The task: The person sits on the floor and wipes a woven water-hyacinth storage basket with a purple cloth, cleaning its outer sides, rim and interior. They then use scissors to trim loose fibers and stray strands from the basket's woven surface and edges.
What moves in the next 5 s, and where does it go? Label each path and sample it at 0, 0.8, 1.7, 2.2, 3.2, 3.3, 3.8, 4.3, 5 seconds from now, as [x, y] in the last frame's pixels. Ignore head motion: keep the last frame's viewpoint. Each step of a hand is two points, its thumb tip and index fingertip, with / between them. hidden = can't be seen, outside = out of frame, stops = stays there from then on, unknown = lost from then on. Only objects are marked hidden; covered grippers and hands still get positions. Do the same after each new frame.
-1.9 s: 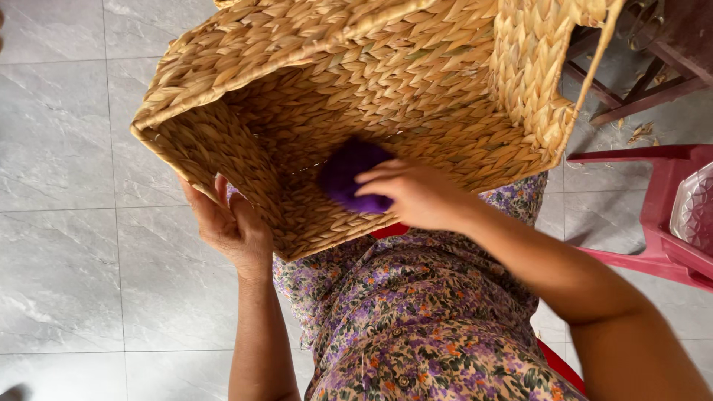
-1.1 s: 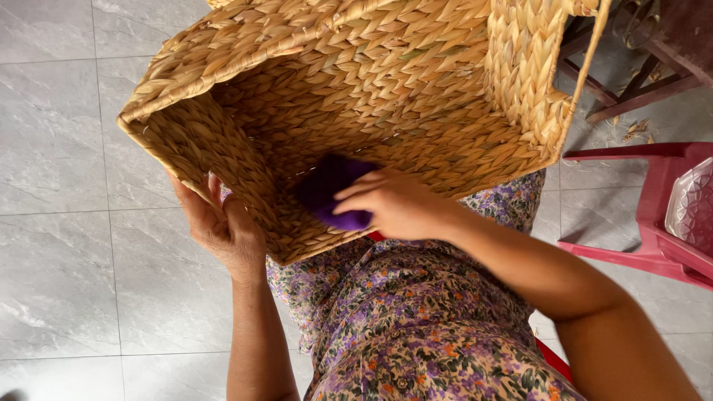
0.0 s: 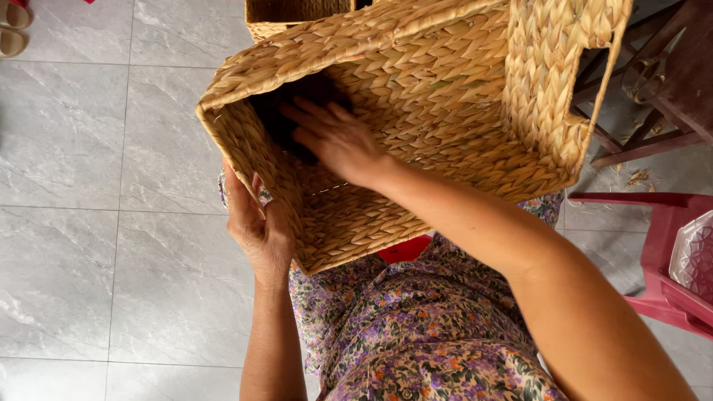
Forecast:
woven water-hyacinth basket: [407, 117] [411, 126] [407, 125] [407, 124] [405, 110] [410, 114] [416, 139] [403, 134] [416, 129]
purple cloth: [299, 111] [381, 97] [454, 124] [335, 155] [318, 95] [355, 88] [445, 95] [359, 111] [303, 112]
left hand: [270, 210]/[228, 151] [277, 209]/[240, 155] [277, 208]/[242, 155] [274, 213]/[232, 159] [280, 208]/[243, 157] [280, 209]/[243, 158] [277, 206]/[261, 150] [271, 207]/[247, 152] [272, 208]/[240, 151]
right hand: [316, 137]/[301, 133] [378, 144]/[368, 128] [446, 163]/[438, 149] [352, 190]/[340, 182] [327, 134]/[312, 120] [358, 119]/[352, 105] [419, 111]/[414, 98] [379, 142]/[365, 136] [317, 132]/[283, 105]

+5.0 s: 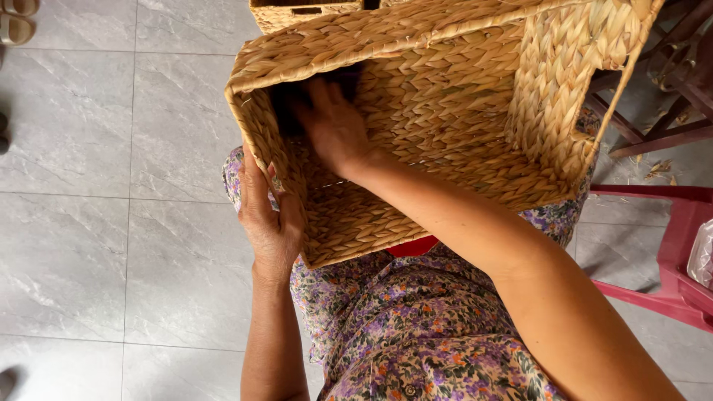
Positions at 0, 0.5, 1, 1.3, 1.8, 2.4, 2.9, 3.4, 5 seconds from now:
woven water-hyacinth basket: [429, 117] [428, 117] [421, 122] [412, 122] [405, 125] [296, 137] [308, 131] [408, 151] [408, 170]
purple cloth: [312, 98] [499, 68] [349, 156] [386, 150] [463, 146] [690, 85] [482, 50] hidden hidden
left hand: [278, 197]/[247, 137] [287, 185]/[255, 127] [275, 196]/[245, 136] [272, 202]/[239, 145] [271, 197]/[234, 144] [202, 244]/[125, 220] [230, 260]/[164, 237] [269, 226]/[225, 185] [278, 221]/[243, 179]
right hand: [326, 119]/[291, 90] [476, 107]/[471, 89] [352, 188]/[336, 176] [420, 182]/[385, 174] [477, 161]/[462, 139] [699, 82]/outside [480, 76]/[479, 58] [601, 111]/[561, 90] [659, 85]/[666, 74]

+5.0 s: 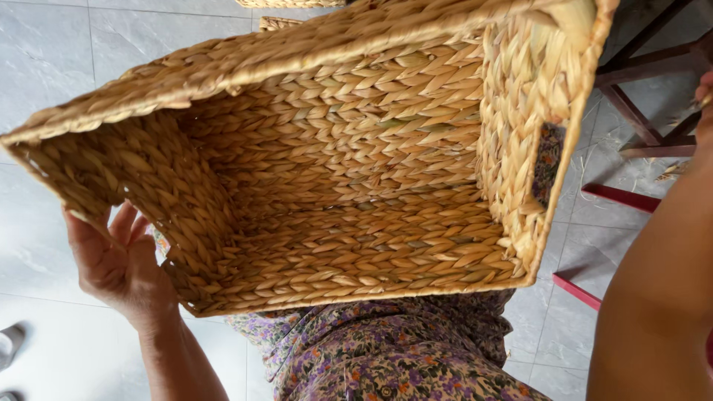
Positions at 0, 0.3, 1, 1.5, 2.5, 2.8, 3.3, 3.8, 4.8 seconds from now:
metal scissors: hidden [689, 304] [437, 179] [437, 166] [438, 170] [434, 166] [436, 169] [430, 151] [443, 199]
left hand: [143, 242]/[69, 195] [152, 231]/[83, 191] [166, 222]/[96, 184] [167, 222]/[96, 184] [166, 225]/[93, 184] [168, 227]/[93, 188] [168, 229]/[92, 189] [168, 230]/[93, 189] [154, 232]/[80, 177]
right hand: [703, 51]/outside [644, 233]/[666, 199] [444, 213]/[444, 171] [440, 197]/[445, 155] [441, 203]/[446, 160] [437, 197]/[443, 155] [438, 200]/[442, 158] [432, 181]/[441, 139] [476, 220]/[446, 186]

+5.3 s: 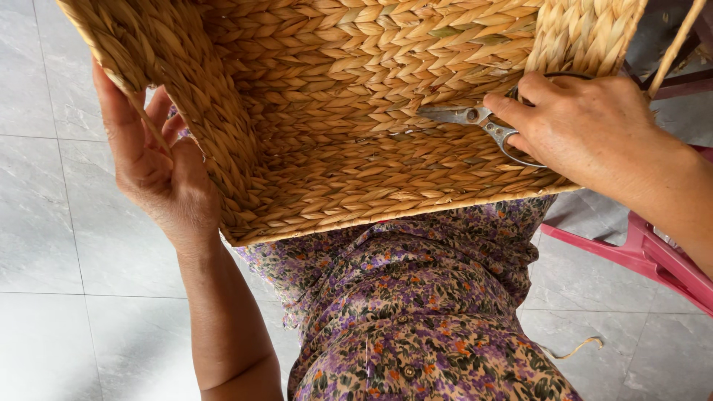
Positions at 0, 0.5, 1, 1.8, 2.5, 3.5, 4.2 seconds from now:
woven water-hyacinth basket: [373, 84] [374, 82] [375, 82] [379, 80] [394, 76] stops
metal scissors: [485, 116] [485, 115] [475, 121] [474, 123] [407, 112] [393, 115] [387, 115]
left hand: [182, 148]/[95, 63] [181, 153]/[93, 73] [179, 150]/[78, 60] [183, 149]/[110, 86] [190, 147]/[125, 90] stops
right hand: [514, 147]/[499, 101] [513, 147]/[498, 101] [494, 153]/[485, 105] [489, 154]/[479, 113] [430, 138]/[417, 97] [405, 140]/[407, 109] [393, 137]/[401, 118]

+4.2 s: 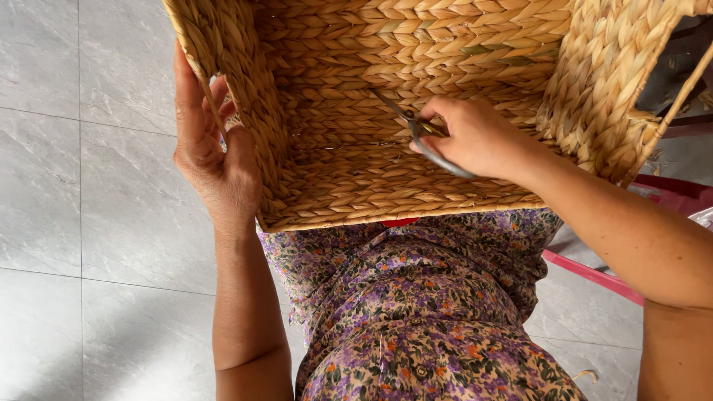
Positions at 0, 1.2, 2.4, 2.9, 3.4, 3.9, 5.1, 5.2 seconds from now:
woven water-hyacinth basket: [429, 84] [428, 70] [421, 68] [425, 68] [415, 84] [412, 80] [503, 93] [535, 103]
metal scissors: [414, 124] [334, 46] [324, 42] [334, 37] [439, 87] [651, 130] [606, 197] [614, 186]
left hand: [230, 134]/[187, 73] [238, 130]/[194, 57] [238, 131]/[191, 58] [237, 132]/[192, 58] [235, 129]/[186, 62] [214, 115]/[173, 27] [564, 191]/[576, 158] [530, 195]/[550, 157]
right hand: [419, 145]/[427, 128] [351, 83]/[350, 33] [341, 80]/[335, 29] [355, 71]/[348, 28] [461, 142]/[469, 74] [595, 160]/[648, 128] [556, 212]/[595, 178] [558, 213]/[593, 173]

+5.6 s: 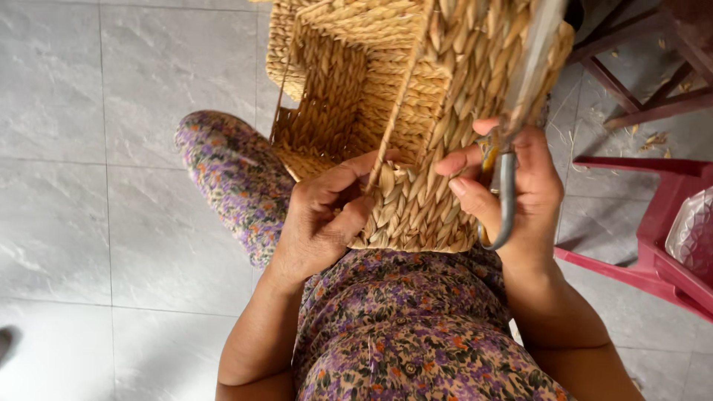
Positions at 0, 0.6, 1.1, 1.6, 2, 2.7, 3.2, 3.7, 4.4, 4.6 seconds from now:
woven water-hyacinth basket: [412, 111] [383, 117] [390, 122] [392, 125] [396, 126] stops
metal scissors: [505, 134] [408, 132] [407, 141] [400, 145] [403, 150] [425, 157] [415, 211] [405, 211] [474, 217] [467, 223]
left hand: [372, 199]/[390, 157] [350, 202]/[369, 163] [365, 186]/[377, 178] [371, 180]/[380, 177] [373, 196]/[384, 201] [382, 217]/[375, 224] [379, 205]/[365, 220] [378, 203]/[386, 198] [369, 183]/[368, 191] [364, 173]/[363, 182]
right hand: [457, 178]/[484, 127] [393, 169]/[416, 121] [391, 175]/[413, 131] [390, 182]/[406, 129] [389, 185]/[407, 138] [412, 185]/[429, 144] [396, 235]/[421, 188] [404, 222]/[414, 189] [444, 239]/[467, 191] [459, 242]/[478, 198]

